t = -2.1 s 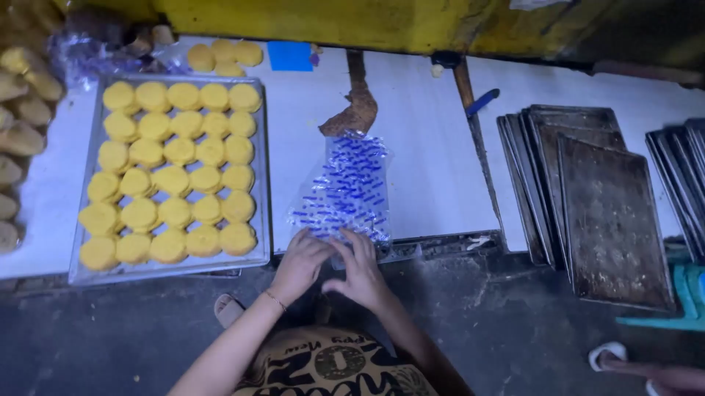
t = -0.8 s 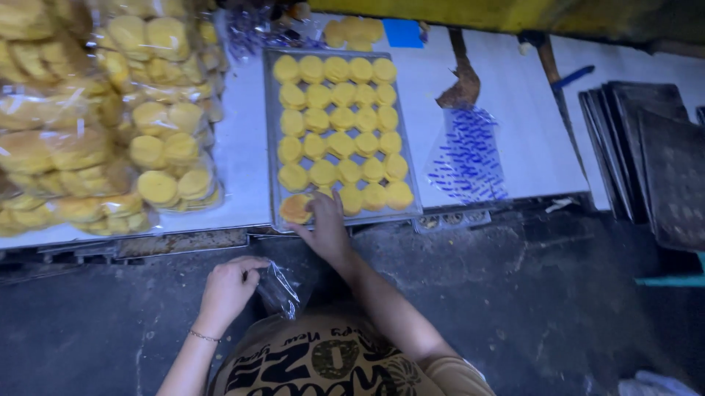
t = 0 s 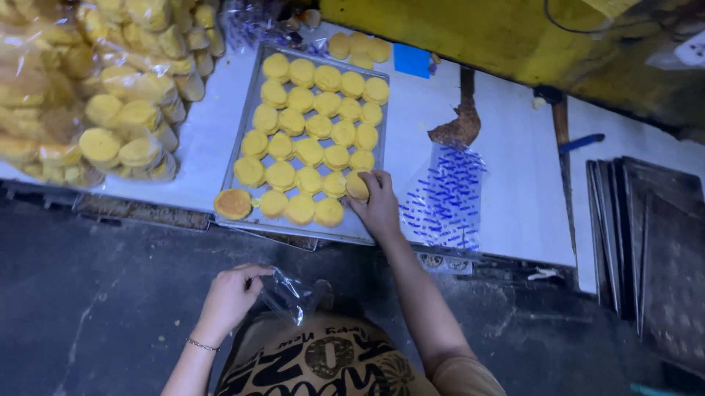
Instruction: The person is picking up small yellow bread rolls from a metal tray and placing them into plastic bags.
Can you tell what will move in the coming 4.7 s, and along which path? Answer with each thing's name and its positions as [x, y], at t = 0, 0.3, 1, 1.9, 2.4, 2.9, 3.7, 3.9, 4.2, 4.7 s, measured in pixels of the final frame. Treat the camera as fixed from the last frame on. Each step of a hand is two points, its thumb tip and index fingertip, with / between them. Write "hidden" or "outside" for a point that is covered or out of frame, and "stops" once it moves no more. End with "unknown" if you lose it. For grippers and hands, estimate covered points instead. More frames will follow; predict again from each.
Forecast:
clear plastic bag: [289, 295] [299, 300] [260, 288] [168, 225] [217, 246] [245, 192] [229, 165] [161, 100] [93, 18] [105, 20]
yellow bread roll: [358, 185] [362, 166] [229, 197] [179, 220] hidden hidden hidden hidden hidden hidden
yellow bread roll: [301, 209] [301, 209] [301, 209] [301, 209] [270, 195] [233, 170] hidden hidden hidden hidden
yellow bread roll: [328, 212] [328, 212] [328, 212] [328, 212] [297, 194] [257, 171] hidden hidden hidden hidden
left hand: [256, 280]/[274, 274] [264, 287]/[284, 280] [256, 264]/[270, 269] [178, 249]/[218, 210] [209, 226]/[229, 218] [224, 191]/[233, 154] [235, 145]/[245, 149] [159, 70]/[174, 73] outside [235, 172]/[251, 160]
right hand: [347, 198]/[360, 173] [350, 178]/[364, 150] [231, 223]/[221, 186] [190, 236]/[176, 238] [293, 218]/[259, 206] [246, 199]/[236, 153] [272, 184]/[297, 154] [210, 128]/[226, 120] [142, 20]/[147, 24] [448, 191]/[487, 194]

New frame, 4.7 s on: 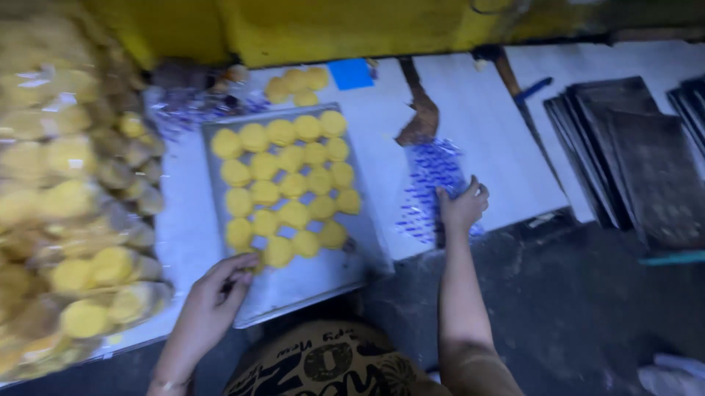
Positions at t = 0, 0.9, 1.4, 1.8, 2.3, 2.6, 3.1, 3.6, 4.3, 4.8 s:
clear plastic bag: hidden hidden hidden hidden hidden hidden hidden [423, 196] [384, 320] [272, 347]
blue-printed plastic wrapper: [432, 204] [446, 201] [421, 206] [446, 149] [474, 178] [451, 185] [442, 163] stops
stack of clear plastic bags: hidden hidden hidden [370, 198] [429, 211] [403, 207] [404, 207] [415, 188] stops
left hand: [248, 279]/[257, 258] [435, 185]/[438, 182] [347, 184]/[388, 180] [368, 205]/[367, 184] [421, 202]/[417, 202] [445, 191]/[427, 197] [401, 170]/[410, 170] [426, 215]/[426, 219] [297, 297]/[311, 291] [250, 357]/[263, 353]
right hand: [439, 188]/[475, 176] [454, 184]/[477, 165] [478, 167]/[488, 169] [563, 59]/[557, 70] [440, 170]/[430, 183] [409, 233]/[408, 187] [484, 248]/[476, 244] [445, 228]/[448, 205] [338, 266]/[348, 274] [268, 306]/[275, 306]

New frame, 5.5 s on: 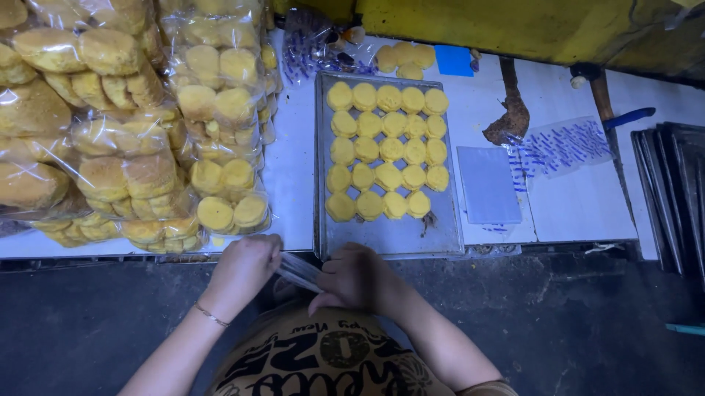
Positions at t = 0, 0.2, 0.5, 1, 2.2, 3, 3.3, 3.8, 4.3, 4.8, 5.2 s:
clear plastic bag: [300, 272] [295, 269] [288, 291] [299, 300] [381, 283] [377, 295] [396, 237] [379, 290] [409, 281] [377, 285] [386, 237]
yellow bread roll: [342, 207] [342, 207] [342, 207] [342, 207] [342, 207] [342, 207] [342, 207] [342, 207] [342, 207] [343, 242] hidden
yellow bread roll: [369, 206] [369, 206] [369, 206] [369, 206] [369, 206] [369, 206] [369, 206] [369, 206] [369, 206] [345, 237] hidden
yellow bread roll: [394, 206] [394, 206] [394, 206] [394, 206] [398, 204] [400, 206] [401, 215] [409, 212] [408, 206] hidden hidden
yellow bread roll: [418, 204] [418, 204] [418, 204] [418, 204] hidden hidden [420, 213] [429, 214] [418, 209] [340, 233] hidden
left hand: [284, 262]/[269, 264] [267, 268]/[271, 268] [293, 278]/[291, 251] [280, 256]/[266, 290] [352, 282]/[370, 276] [350, 306]/[367, 289] [369, 242]/[385, 228] [361, 275]/[378, 267] [399, 266]/[399, 265] [351, 295]/[364, 277] [419, 259]/[425, 227]
right hand: [305, 307]/[334, 288] [313, 294]/[330, 276] [297, 312]/[309, 289] [330, 311]/[349, 300] [393, 218]/[398, 195] [412, 211]/[392, 203] [419, 230]/[418, 204] [421, 225]/[437, 206] [405, 218]/[410, 188] [342, 252]/[329, 219] [379, 262]/[376, 245]

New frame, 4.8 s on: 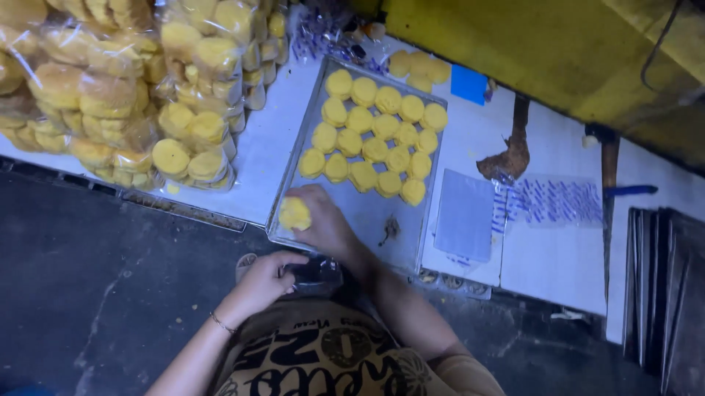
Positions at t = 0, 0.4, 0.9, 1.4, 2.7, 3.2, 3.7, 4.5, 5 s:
clear plastic bag: [316, 273] [331, 224] [325, 216] hidden [323, 209] [298, 195] [192, 92] [158, 82] [158, 82]
clear plastic bag: hidden hidden hidden hidden hidden hidden hidden [462, 202] [419, 227]
yellow bread roll: [312, 164] [312, 164] [312, 164] [312, 164] [326, 129] hidden hidden hidden hidden
yellow bread roll: [336, 167] [336, 167] [336, 167] [336, 167] [337, 153] hidden hidden hidden hidden
left hand: [286, 275]/[306, 262] [358, 255]/[375, 225] [315, 196]/[332, 178] [305, 227]/[330, 209] [298, 211]/[314, 184] [272, 182]/[287, 185] [175, 72]/[178, 74] [445, 220]/[460, 205] [422, 206]/[427, 204]
right hand: [290, 230]/[286, 192] [319, 248]/[323, 230] [327, 224]/[331, 206] [297, 232]/[302, 219] [331, 151]/[320, 109] [312, 202]/[312, 187] [341, 206]/[334, 199] [460, 208]/[458, 209] [424, 215]/[418, 216]

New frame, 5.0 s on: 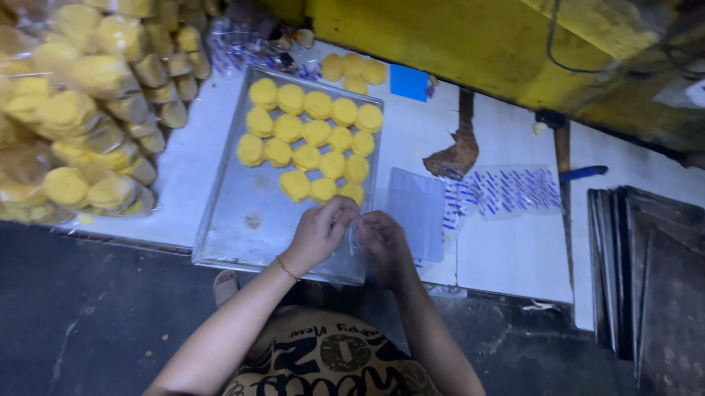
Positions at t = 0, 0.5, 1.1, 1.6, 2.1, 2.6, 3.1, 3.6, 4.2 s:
clear plastic bag: [355, 236] [224, 240] [228, 227] [269, 245] [265, 252] [250, 247] [239, 210] [243, 228] [246, 230]
yellow bread roll: [294, 185] [292, 181] [280, 216] [280, 216] [280, 216] [280, 219] hidden hidden hidden
yellow bread roll: [351, 195] [351, 195] [334, 181] [372, 162] [305, 189] [283, 211] hidden hidden hidden
yellow bread roll: hidden hidden hidden hidden [291, 186] [291, 186] [291, 186] [291, 186] [317, 186]
left hand: [354, 214]/[359, 211] [194, 216]/[211, 216] [214, 209]/[230, 214] [240, 233]/[263, 228] [232, 254]/[254, 241] [228, 240]/[245, 231] [235, 230]/[268, 207] [196, 227]/[216, 198] [211, 240]/[239, 221]
right hand: [359, 223]/[357, 225] [277, 194]/[299, 172] [324, 187]/[341, 173] [363, 171]/[381, 153] [299, 209]/[309, 175] [280, 236]/[280, 203] [245, 251]/[231, 220] [228, 190]/[224, 190] [308, 194]/[307, 149]

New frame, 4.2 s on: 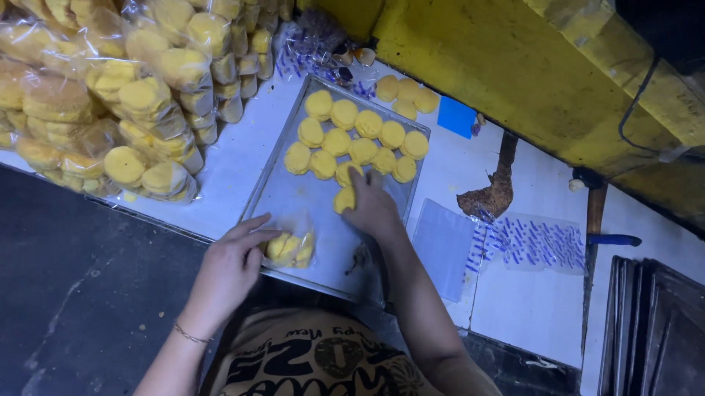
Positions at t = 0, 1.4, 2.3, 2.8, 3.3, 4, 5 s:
clear plastic bag: [290, 246] [169, 185] [124, 130] stops
clear plastic bag: hidden hidden hidden [436, 252] [433, 255] [266, 253] [278, 265]
yellow bread roll: [297, 158] [297, 158] [297, 158] [297, 158] [297, 158] [295, 156] [300, 205]
yellow bread roll: [404, 169] [404, 169] [404, 169] [404, 169] [404, 169] [404, 169] [390, 159]
left hand: [255, 250]/[284, 235] [164, 225]/[185, 227] [193, 203]/[159, 188] [443, 246]/[446, 227] [419, 235]/[420, 232] [222, 231]/[235, 226] [251, 239]/[276, 231]
right hand: [344, 213]/[350, 169] [221, 220]/[214, 207] [316, 205]/[314, 190] [439, 270]/[440, 264] [446, 252]/[455, 248] [277, 175]/[281, 165] [383, 164]/[394, 151]

